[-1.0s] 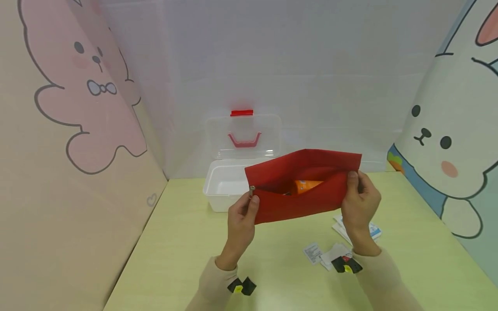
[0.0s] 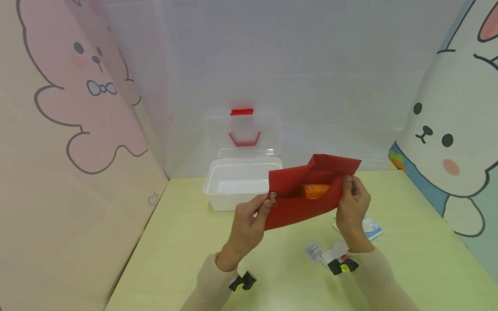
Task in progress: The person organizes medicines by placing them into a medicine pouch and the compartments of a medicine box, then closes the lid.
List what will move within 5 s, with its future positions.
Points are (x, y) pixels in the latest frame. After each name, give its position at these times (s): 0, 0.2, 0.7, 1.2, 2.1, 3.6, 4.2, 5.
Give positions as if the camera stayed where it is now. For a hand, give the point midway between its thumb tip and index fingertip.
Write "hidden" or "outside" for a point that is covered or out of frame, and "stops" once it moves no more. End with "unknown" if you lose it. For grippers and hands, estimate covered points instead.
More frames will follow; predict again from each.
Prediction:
red zippered medicine pouch: (308, 193) (308, 193) (302, 193) (286, 193) (298, 186) (302, 190) (303, 191) (305, 193)
left hand: (275, 202) (272, 199) (270, 193) (266, 189) (275, 193) (278, 197) stops
right hand: (343, 175) (343, 175) (333, 181) (333, 179) (280, 197) (283, 196) stops

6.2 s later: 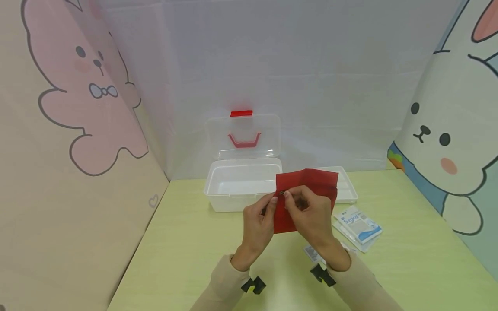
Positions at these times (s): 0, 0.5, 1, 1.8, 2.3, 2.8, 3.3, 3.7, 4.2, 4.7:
red zippered medicine pouch: (305, 192) (298, 195) (292, 195) (282, 193) (278, 190) (278, 191) (278, 192) (274, 192) stops
left hand: (279, 197) (274, 196) (265, 194) (253, 192) (246, 191) (237, 189) (234, 189) (231, 191) (226, 191) (225, 193)
right hand: (286, 195) (294, 193) (302, 190) (307, 185) (316, 180) (330, 179) (336, 179) (333, 178) (327, 178) (317, 182)

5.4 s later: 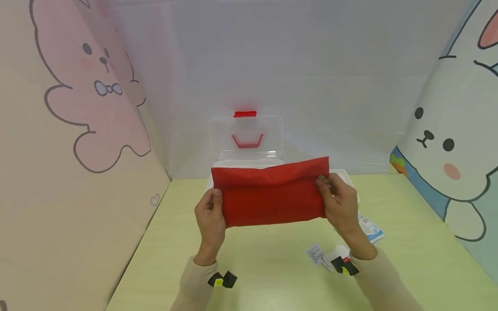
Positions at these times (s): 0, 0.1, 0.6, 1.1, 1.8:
red zippered medicine pouch: (271, 195) (270, 195) (266, 188) (258, 180) (246, 161)
left hand: (223, 190) (222, 189) (219, 185) (216, 179) (206, 157)
right hand: (317, 180) (316, 179) (311, 175) (300, 164) (284, 149)

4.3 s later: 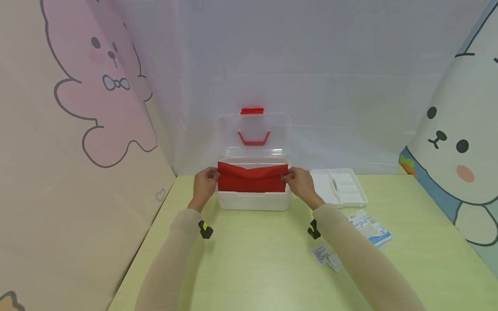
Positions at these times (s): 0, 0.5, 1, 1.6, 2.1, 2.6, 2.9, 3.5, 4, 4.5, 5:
red zippered medicine pouch: (252, 179) (252, 181) (253, 183) (253, 184) (254, 180) (255, 179) (256, 179) (256, 181) (263, 182) stops
left hand: (218, 173) (219, 176) (220, 178) (223, 177) (221, 177) (222, 176) (221, 172) (218, 167) (231, 158) (256, 152) (300, 153)
right hand: (284, 177) (283, 179) (282, 180) (281, 180) (284, 179) (284, 176) (288, 169) (292, 167) (306, 159) (334, 159) (356, 164)

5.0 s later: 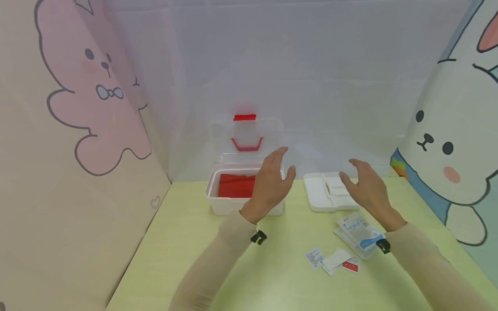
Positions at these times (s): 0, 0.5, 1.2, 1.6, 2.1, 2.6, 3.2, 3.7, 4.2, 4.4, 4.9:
white compartment tray: (331, 191) (331, 191) (331, 191) (329, 190) (328, 189) (333, 182) (336, 175) (325, 173) (303, 187) (296, 197) (280, 220)
left hand: (290, 157) (310, 172) (309, 191) (307, 201) (306, 202) (311, 195) (308, 186) (294, 183) (271, 202) (262, 211) (246, 237)
right hand: (346, 167) (356, 173) (354, 186) (355, 192) (353, 197) (360, 186) (365, 175) (357, 173) (337, 187) (328, 198) (310, 226)

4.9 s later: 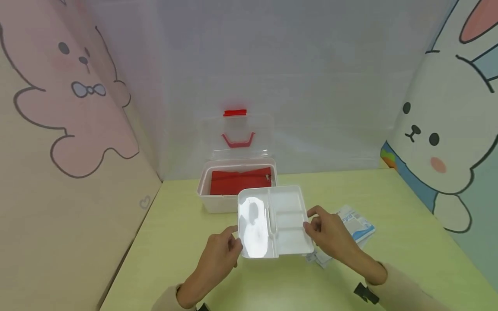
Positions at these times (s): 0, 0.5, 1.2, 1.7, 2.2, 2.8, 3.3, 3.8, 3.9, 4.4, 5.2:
white compartment tray: (275, 221) (269, 245) (268, 247) (268, 246) (268, 246) (268, 246) (268, 247) (265, 245) stops
left hand: (240, 236) (237, 255) (238, 257) (239, 255) (243, 260) (249, 275) (248, 277) (239, 270) (237, 267) (232, 253) (230, 231)
right hand: (304, 222) (297, 245) (292, 247) (292, 246) (295, 231) (282, 213) (280, 215) (283, 217) (285, 218) (291, 227) (293, 244)

